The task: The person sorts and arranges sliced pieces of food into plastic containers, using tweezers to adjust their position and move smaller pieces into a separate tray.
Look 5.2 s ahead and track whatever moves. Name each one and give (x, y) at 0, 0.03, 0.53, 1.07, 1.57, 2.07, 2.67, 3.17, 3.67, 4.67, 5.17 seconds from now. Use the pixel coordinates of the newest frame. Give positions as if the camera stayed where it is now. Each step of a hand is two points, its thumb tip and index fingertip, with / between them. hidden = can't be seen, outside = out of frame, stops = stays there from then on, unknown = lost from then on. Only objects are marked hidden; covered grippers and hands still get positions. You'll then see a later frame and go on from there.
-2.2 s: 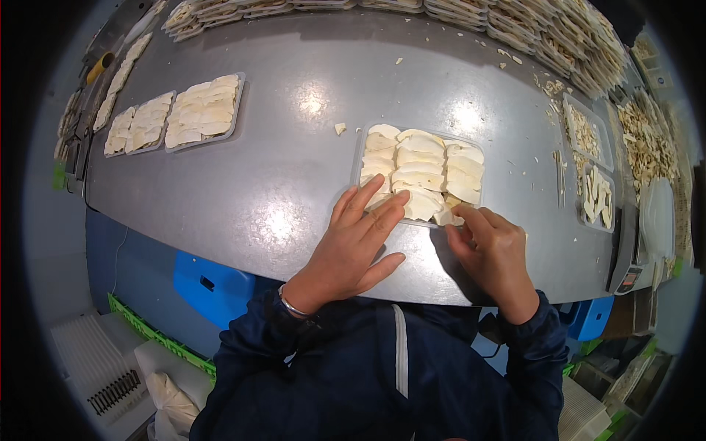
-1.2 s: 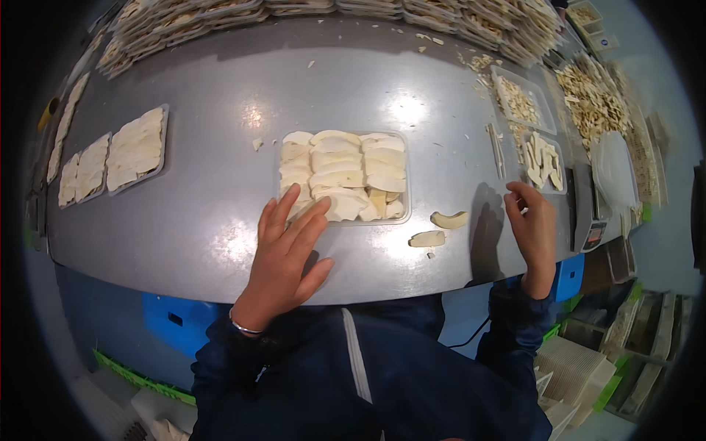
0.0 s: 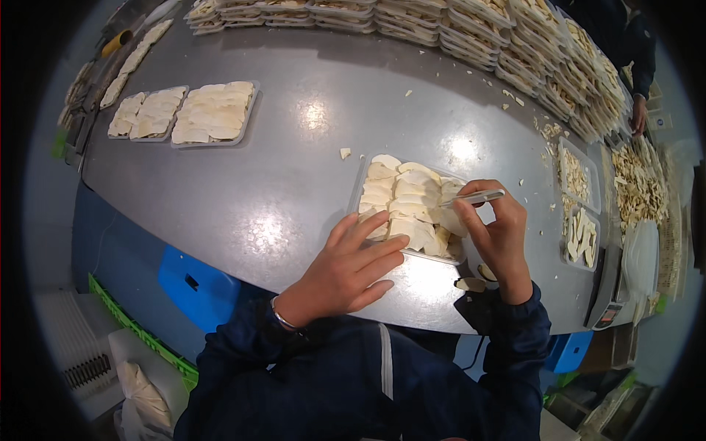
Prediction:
metal tweezers: (474, 198) (474, 199) (470, 197) (470, 189) (469, 191) (459, 201) (458, 199) (472, 197) (456, 204) (496, 193) (501, 206)
right hand: (457, 203)/(467, 193) (456, 203)/(465, 193) (456, 202)/(465, 189) (457, 194)/(467, 184) (455, 197)/(465, 187) (445, 213)/(454, 198) (444, 208)/(453, 194) (455, 204)/(465, 192) (439, 213)/(450, 201) (482, 198)/(490, 188) (489, 210)/(497, 200)

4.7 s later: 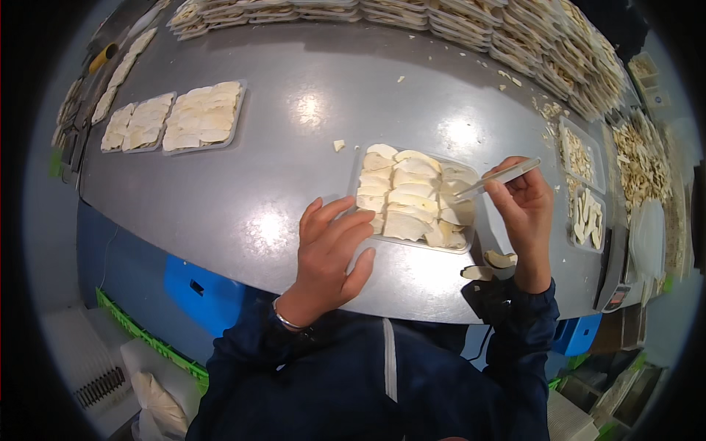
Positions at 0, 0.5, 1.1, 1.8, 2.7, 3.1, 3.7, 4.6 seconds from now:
metal tweezers: (499, 178) (503, 190) (542, 241) (544, 249) stops
curved pale slice: (500, 260) (500, 260) (500, 260) (500, 242) (510, 187) (507, 186) (504, 188) (463, 217)
left hand: (365, 251)/(369, 230) (357, 246)/(360, 231) (356, 249)/(359, 238) (307, 264)/(311, 259) (335, 248)/(335, 174) (352, 206)/(377, 149) (366, 198)/(390, 149) (374, 206)/(399, 153)
right hand: (484, 184)/(492, 172) (492, 196)/(500, 184) (543, 255)/(550, 237) (511, 260)/(515, 247) (514, 211)/(520, 195) (511, 208)/(517, 192) (507, 211)/(514, 193) (473, 234)/(480, 219)

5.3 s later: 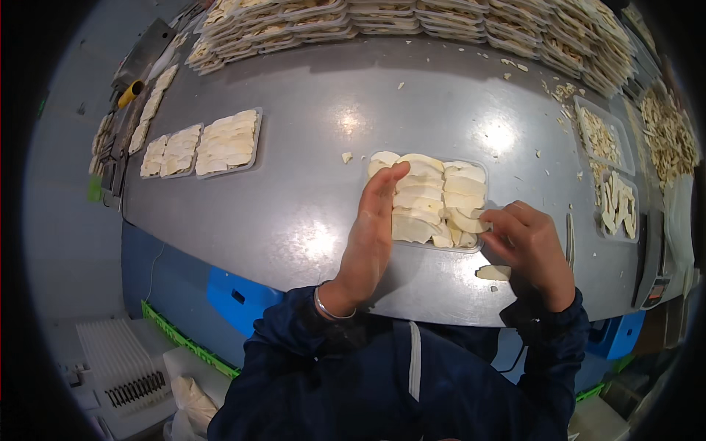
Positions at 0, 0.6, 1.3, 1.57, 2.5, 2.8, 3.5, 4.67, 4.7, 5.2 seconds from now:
flat oblong pale slice: (493, 272) (493, 272) (490, 267) (500, 258) (598, 215) (608, 222) (608, 222) hidden hidden hidden
left hand: (367, 211)/(394, 160) (351, 215)/(376, 155) (333, 232)/(347, 163) (323, 235)/(339, 169) (289, 258)/(281, 283) (295, 259)/(287, 281) (306, 268)/(298, 283) stops
right hand: (488, 236)/(491, 220) (486, 240)/(485, 221) (503, 281)/(510, 267) (513, 273)/(525, 267) (600, 234)/(608, 230) (627, 220)/(634, 215) (606, 212)/(609, 219) (620, 218)/(624, 218) (620, 218)/(623, 216) (605, 222)/(607, 223)

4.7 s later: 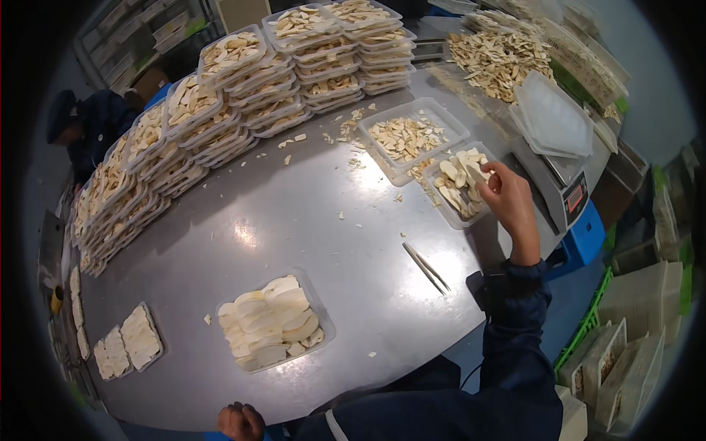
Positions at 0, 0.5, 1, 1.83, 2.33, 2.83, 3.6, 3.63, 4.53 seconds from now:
long narrow pale slice: hidden hidden (474, 166) (381, 274) (315, 338) (312, 332) (355, 279) (355, 278) (316, 331)
right hand: (479, 186)/(483, 180) (465, 202)/(471, 199) (482, 171)/(488, 186) (492, 155)/(491, 150) (343, 335)/(335, 325) (338, 327)/(334, 321) (378, 280)/(378, 267) (377, 280)/(378, 268) (338, 333)/(336, 321)

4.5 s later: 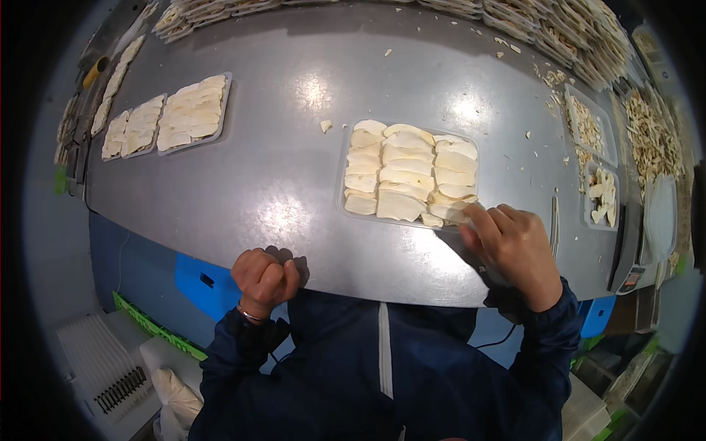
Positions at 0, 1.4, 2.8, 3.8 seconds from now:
clear plastic tray of neatly layered slices: (409, 176) (409, 176) (409, 174) (332, 188)
left hand: (286, 257)/(274, 278) (286, 254)/(275, 274) (287, 257)/(279, 277) (315, 268)/(295, 286)
right hand: (468, 229)/(479, 217) (483, 209)/(483, 196) (484, 166)/(477, 167) (407, 177)/(415, 188)

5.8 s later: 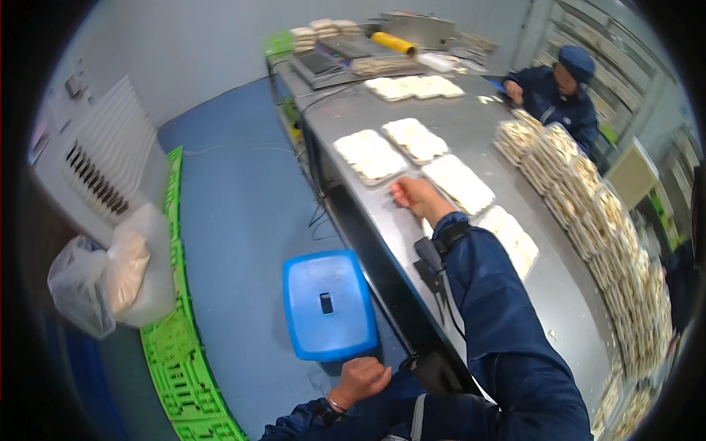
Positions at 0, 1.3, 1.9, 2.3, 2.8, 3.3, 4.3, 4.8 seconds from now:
left hand: (390, 368)/(378, 376) (506, 390)/(494, 393) (596, 342)/(597, 343) (589, 345)/(584, 342) (573, 373)/(562, 378) (577, 376)/(563, 381) (614, 276)/(599, 295) (552, 121)/(544, 123)
right hand: (398, 180)/(393, 186) (577, 405)/(575, 394) (579, 415)/(581, 407) (584, 410)/(581, 408) (615, 405)/(614, 402) (591, 409)/(590, 407) (561, 413)/(566, 405) (559, 398)/(569, 379)

